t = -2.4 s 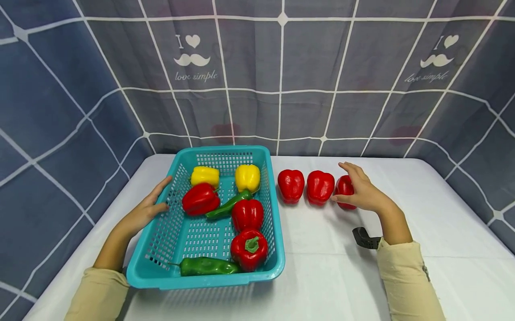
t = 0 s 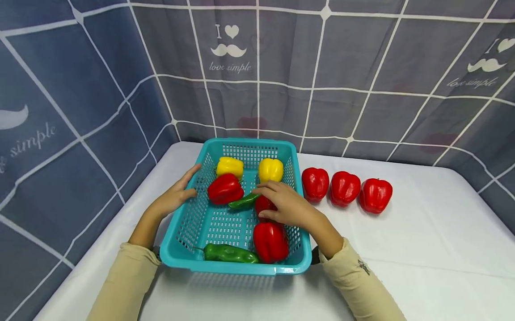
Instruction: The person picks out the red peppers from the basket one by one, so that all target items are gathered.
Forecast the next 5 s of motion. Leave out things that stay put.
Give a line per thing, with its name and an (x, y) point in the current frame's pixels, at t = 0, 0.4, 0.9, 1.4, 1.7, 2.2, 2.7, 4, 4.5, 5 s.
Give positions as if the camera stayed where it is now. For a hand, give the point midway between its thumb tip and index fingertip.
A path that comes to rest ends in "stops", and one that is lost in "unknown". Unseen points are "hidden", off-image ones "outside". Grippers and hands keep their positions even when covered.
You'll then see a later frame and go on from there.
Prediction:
red bell pepper: (270, 242) (270, 242) (268, 242) (265, 242) (266, 241) (273, 230) (293, 214) (327, 210) stops
right hand: (254, 207) (256, 215) (265, 241) (264, 244) (263, 243) (271, 233) (293, 215) (322, 211) (316, 218) (317, 217)

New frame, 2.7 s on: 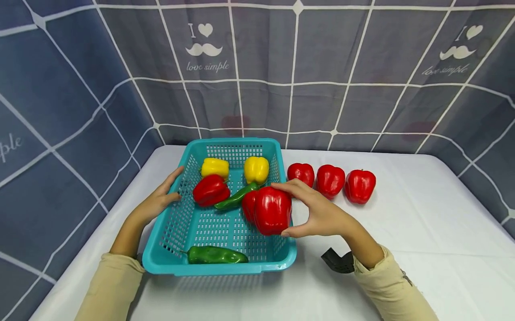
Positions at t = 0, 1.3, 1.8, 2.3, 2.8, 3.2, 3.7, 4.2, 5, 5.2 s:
red bell pepper: (272, 211) (307, 205) (305, 211) (304, 209) (306, 210) (298, 212) stops
right hand: (276, 213) (307, 206) (302, 213) (303, 212) (303, 211) (304, 211) (309, 200) (297, 192) (250, 205) (251, 209)

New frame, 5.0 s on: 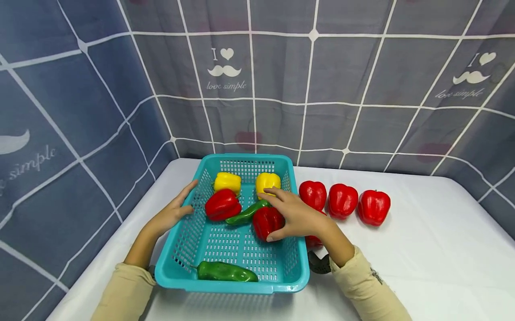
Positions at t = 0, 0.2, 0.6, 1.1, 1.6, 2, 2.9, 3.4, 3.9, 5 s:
red bell pepper: (269, 223) (267, 224) (267, 225) (267, 224) (265, 225) (266, 225) (264, 216) (275, 209) (290, 206) (324, 212)
right hand: (261, 218) (262, 223) (264, 226) (263, 226) (262, 226) (262, 225) (262, 217) (275, 210) (290, 208) (324, 214)

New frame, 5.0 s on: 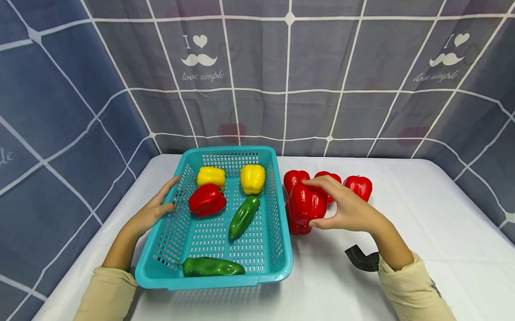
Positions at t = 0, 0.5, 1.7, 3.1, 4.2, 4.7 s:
red bell pepper: (307, 202) (329, 205) (332, 216) (331, 216) (330, 220) (326, 222)
right hand: (307, 205) (326, 209) (328, 218) stops

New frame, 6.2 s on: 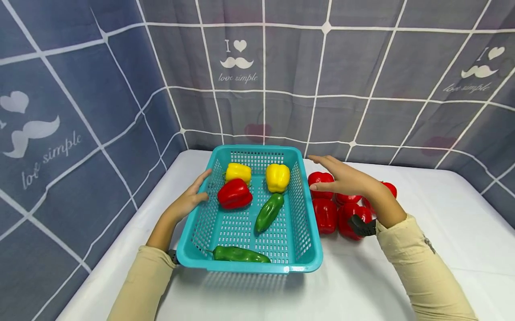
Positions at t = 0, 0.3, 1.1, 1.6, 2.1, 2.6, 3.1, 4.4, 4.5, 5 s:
red bell pepper: (235, 194) (235, 194) (235, 194) (232, 195) (230, 199) (225, 205) (226, 204) (224, 192) (225, 192) (243, 186)
right hand: (309, 173) (281, 166) (238, 180) (233, 196) (228, 197) (219, 207) (219, 206) (221, 192) (221, 191) (239, 187)

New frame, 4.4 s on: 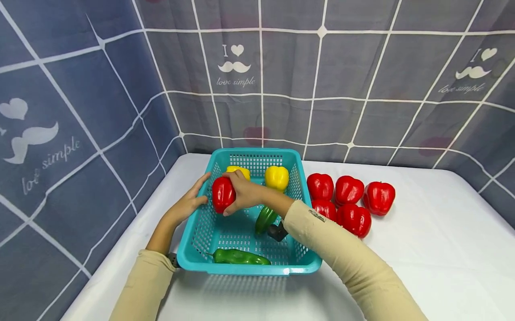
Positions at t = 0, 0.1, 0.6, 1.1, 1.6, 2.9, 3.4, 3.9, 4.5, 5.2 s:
red bell pepper: (224, 194) (225, 194) (243, 189) (255, 186) (281, 187) (331, 193) (351, 195) (375, 202) (397, 217) (391, 231)
right hand: (221, 195) (221, 194) (239, 189) (251, 186) (277, 186) (327, 192) (348, 196) (371, 203) (394, 218) (389, 234)

